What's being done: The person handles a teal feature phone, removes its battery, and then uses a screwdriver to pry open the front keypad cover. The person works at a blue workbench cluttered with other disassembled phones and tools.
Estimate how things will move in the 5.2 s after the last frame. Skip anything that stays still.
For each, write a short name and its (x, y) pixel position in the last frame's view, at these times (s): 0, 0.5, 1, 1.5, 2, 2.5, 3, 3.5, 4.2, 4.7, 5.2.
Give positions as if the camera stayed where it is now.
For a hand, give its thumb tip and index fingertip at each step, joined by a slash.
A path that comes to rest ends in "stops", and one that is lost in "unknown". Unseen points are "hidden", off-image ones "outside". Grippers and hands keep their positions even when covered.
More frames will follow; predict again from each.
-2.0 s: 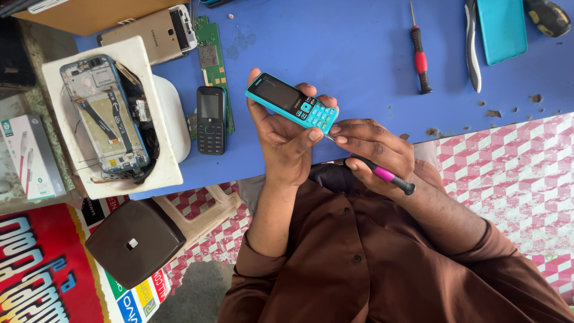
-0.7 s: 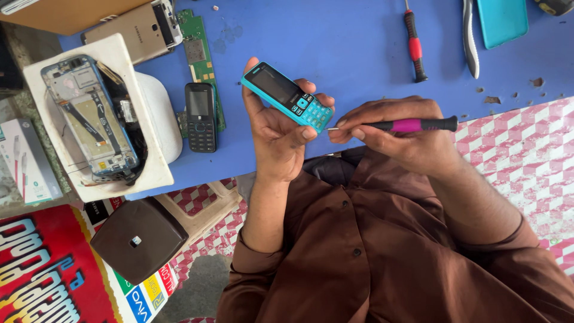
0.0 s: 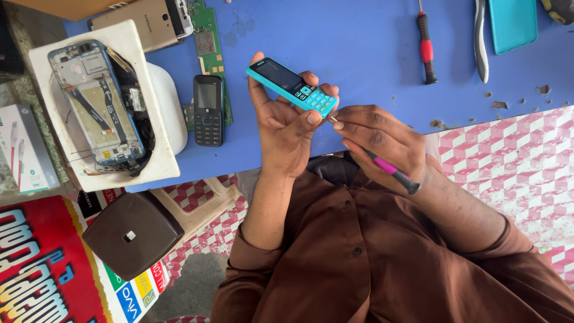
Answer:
teal feature phone: (291, 88) (292, 89) (290, 91) (279, 83) (275, 69) stops
black and magenta screwdriver: (376, 160) (371, 163) (377, 153) (390, 127) (359, 83) (359, 112) (357, 111) (362, 107) (356, 119) (362, 109) (357, 119)
left hand: (320, 115)/(263, 56) (322, 116)/(263, 58) (316, 119)/(261, 63) (314, 103)/(245, 59) (302, 90)/(241, 43) (294, 82)/(241, 51) (289, 82)/(247, 50) (303, 85)/(232, 52) (307, 92)/(239, 49) (311, 93)/(245, 43) (311, 91)/(237, 47)
right hand: (341, 135)/(340, 124) (335, 139)/(338, 124) (363, 155)/(341, 128) (409, 159)/(359, 116) (360, 96)/(351, 53) (341, 113)/(325, 97) (340, 113)/(322, 96) (343, 113)/(329, 97) (339, 117)/(327, 103) (346, 114)/(335, 103) (337, 111)/(330, 103)

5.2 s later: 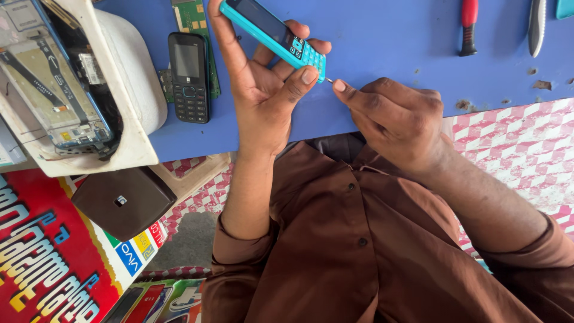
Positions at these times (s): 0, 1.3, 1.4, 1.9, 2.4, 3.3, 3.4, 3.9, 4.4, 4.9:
teal feature phone: (274, 35) (280, 33) (279, 32) (289, 36) (279, 36) (295, 60) (295, 61) (293, 63) stops
black and magenta screwdriver: (372, 109) (371, 112) (374, 107) (378, 101) (367, 104) (387, 96) (387, 96) (389, 98) (386, 99) (378, 104)
left hand: (317, 74)/(218, 4) (321, 71)/outside (321, 72)/(223, 2) (331, 78)/(233, 3) (321, 78)/(238, 7) (336, 97)/(288, 12) (337, 98)/(288, 13) (343, 103)/(292, 20) (342, 91)/(297, 36) (339, 91)/(297, 32)
right hand: (348, 95)/(341, 88) (349, 95)/(341, 85) (349, 98)/(344, 84) (343, 92)/(349, 88) (346, 104)/(347, 75) (354, 101)/(362, 81) (354, 102)/(363, 82) (356, 102)/(362, 86) (353, 96)/(362, 78) (349, 96)/(358, 74)

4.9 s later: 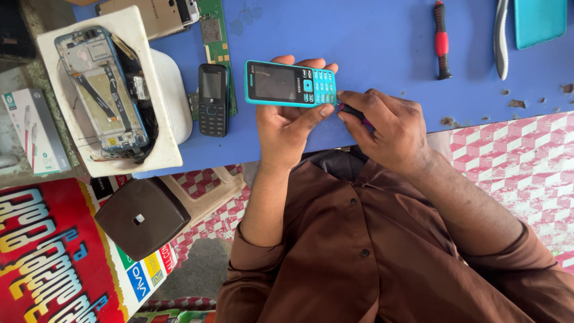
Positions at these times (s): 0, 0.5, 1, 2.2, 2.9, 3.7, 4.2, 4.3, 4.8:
teal feature phone: (291, 84) (291, 69) (294, 61) (290, 70) (288, 69) (285, 78) (295, 92) (293, 89) (287, 81)
left hand: (330, 108)/(296, 64) (317, 100)/(294, 53) (307, 90)/(303, 61) (309, 90)/(302, 58) (311, 86)/(298, 54) (318, 105)/(293, 60) (333, 110)/(303, 72) (327, 107)/(302, 65) (289, 87)/(273, 57)
right hand: (339, 113)/(344, 93) (337, 116)/(338, 90) (340, 110)/(343, 78) (340, 108)/(349, 105) (339, 102)/(348, 102) (346, 108)/(343, 81) (348, 101)/(351, 75) (347, 104)/(351, 81) (335, 114)/(341, 97)

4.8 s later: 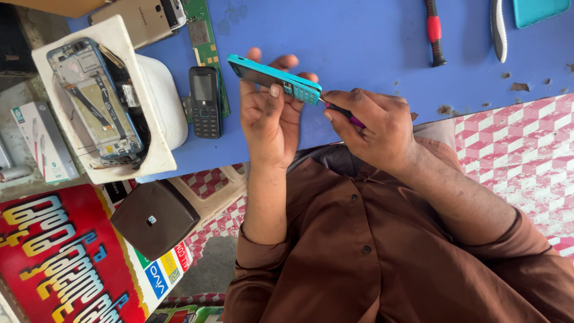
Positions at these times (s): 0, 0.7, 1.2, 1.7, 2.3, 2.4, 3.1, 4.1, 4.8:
teal feature phone: (274, 79) (279, 79) (278, 77) (277, 78) (280, 81) (280, 81) (280, 79) (281, 82) (289, 81)
black and magenta screwdriver: (352, 118) (351, 122) (350, 122) (353, 121) (359, 122) (360, 122) (361, 120) (370, 137) (356, 147)
left hand: (276, 86)/(260, 55) (306, 98)/(242, 40) (311, 104)/(242, 36) (309, 107)/(241, 36) (313, 113)/(239, 38) (313, 113)/(239, 38) (316, 109)/(235, 45) (323, 105)/(229, 58) (328, 100)/(237, 58)
right hand: (325, 110)/(329, 93) (327, 115)/(329, 98) (327, 115)/(326, 95) (327, 117)/(327, 95) (332, 122)/(331, 98) (333, 124)/(333, 99) (335, 121)/(334, 97) (352, 127)/(342, 114) (337, 130)/(332, 117)

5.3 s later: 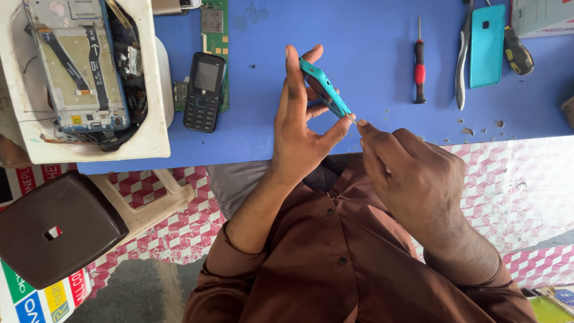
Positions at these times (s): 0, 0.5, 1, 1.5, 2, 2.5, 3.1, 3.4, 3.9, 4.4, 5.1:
black and magenta screwdriver: (381, 159) (381, 159) (382, 152) (383, 151) (385, 149) (385, 161) (380, 156) (379, 159) (384, 153) (381, 156) (389, 140)
left hand: (350, 115)/(286, 54) (349, 116)/(288, 55) (351, 116)/(286, 55) (351, 119)/(292, 51) (350, 121)/(290, 49) (348, 120)/(290, 52) (350, 119)/(292, 53) (352, 118)/(293, 54) (352, 118)/(302, 55) (350, 116)/(301, 51) (350, 120)/(308, 51)

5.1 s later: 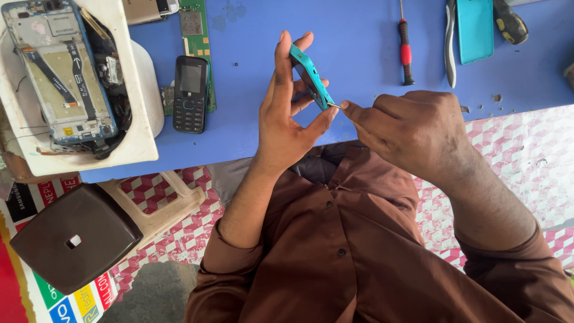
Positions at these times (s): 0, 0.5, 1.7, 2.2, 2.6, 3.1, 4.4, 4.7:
teal feature phone: (310, 78) (310, 79) (315, 77) (331, 70) (330, 68) (320, 75) (306, 79) (305, 81)
black and magenta screwdriver: (374, 123) (374, 120) (370, 129) (375, 131) (373, 118) (369, 118) (350, 108) (341, 112)
left hand: (335, 107)/(280, 42) (334, 108)/(282, 43) (335, 98)/(290, 43) (345, 101)/(317, 29) (327, 102)/(325, 16) (321, 116)/(317, 67) (295, 105)/(299, 76) (291, 100)/(297, 75)
right hand: (353, 121)/(347, 108) (356, 122)/(352, 113) (350, 117)/(349, 109) (355, 110)/(357, 102) (350, 110)/(350, 100) (348, 108)/(348, 101) (344, 104)/(349, 104) (338, 108)/(337, 103)

